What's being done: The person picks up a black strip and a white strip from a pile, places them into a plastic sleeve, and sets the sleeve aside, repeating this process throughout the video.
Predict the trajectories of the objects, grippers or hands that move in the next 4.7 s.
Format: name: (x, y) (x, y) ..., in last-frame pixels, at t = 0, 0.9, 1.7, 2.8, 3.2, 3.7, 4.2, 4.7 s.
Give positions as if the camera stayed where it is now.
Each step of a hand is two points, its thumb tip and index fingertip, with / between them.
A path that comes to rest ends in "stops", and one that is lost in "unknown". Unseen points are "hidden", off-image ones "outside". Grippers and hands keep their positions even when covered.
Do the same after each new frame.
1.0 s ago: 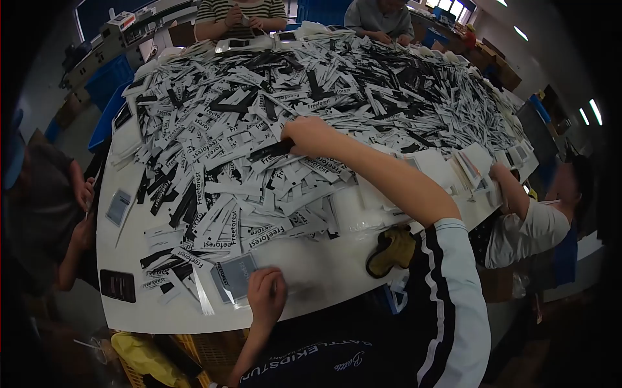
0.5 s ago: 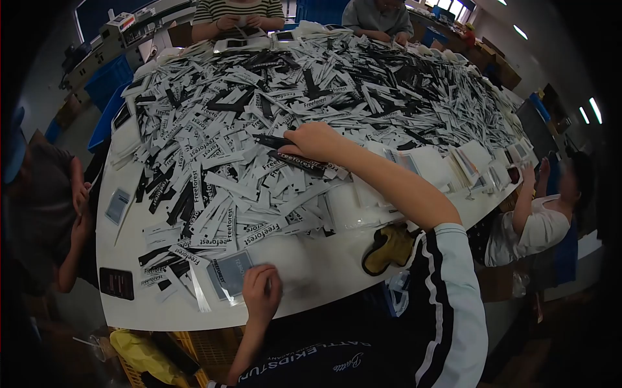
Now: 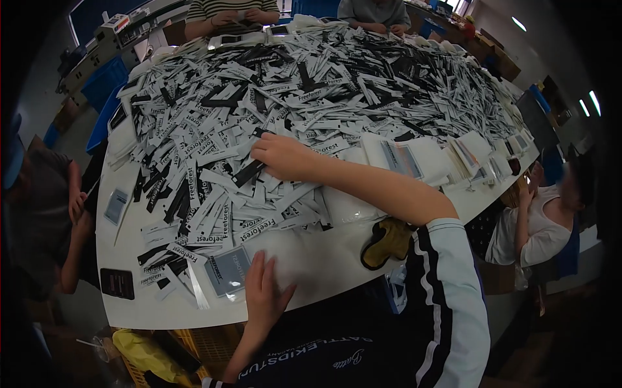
black and white Freeforest strip pair: (253, 167) (339, 253) (295, 283) (357, 255) (330, 265) (316, 281) (302, 296) (288, 309)
translucent plastic sleeve: (231, 270) (253, 265) (258, 277) (293, 281) (291, 278) (289, 300) (293, 302) (288, 298)
left hand: (290, 282)/(276, 263) (254, 278)/(250, 266) (275, 291)/(275, 285) (312, 301)/(284, 256) (308, 297)/(273, 256) (271, 284)/(272, 283) (281, 285)/(280, 284) (285, 289)/(278, 282)
right hand: (269, 167)/(254, 156) (322, 244)/(319, 251) (283, 298)/(280, 283) (328, 261)/(319, 252) (306, 269)/(297, 259) (307, 292)/(295, 288) (303, 299)/(301, 305) (305, 269)/(301, 269)

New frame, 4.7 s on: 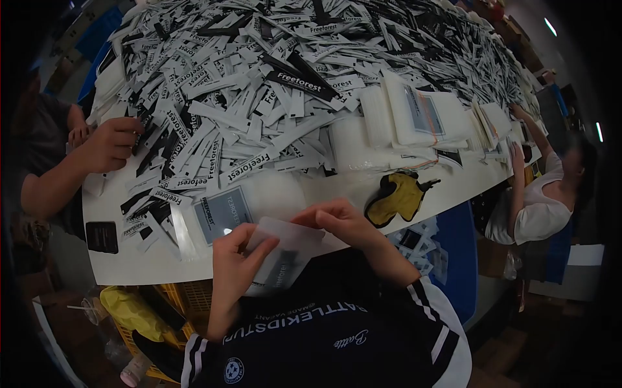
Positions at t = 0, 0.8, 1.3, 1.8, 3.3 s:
black and white Freeforest strip pair: hidden hidden (279, 71) (337, 187) (280, 251)
translucent plastic sleeve: (224, 213) (224, 213) (224, 213) (226, 218) (240, 223)
left hand: (277, 244)/(270, 234) (284, 229)/(270, 199) (269, 226)/(265, 203) (256, 229)/(249, 234) (253, 240)/(212, 228)
right hand: (304, 223)/(298, 222) (297, 167)/(285, 150) (282, 84)/(283, 69) (334, 161)/(344, 168) (276, 248)/(267, 223)

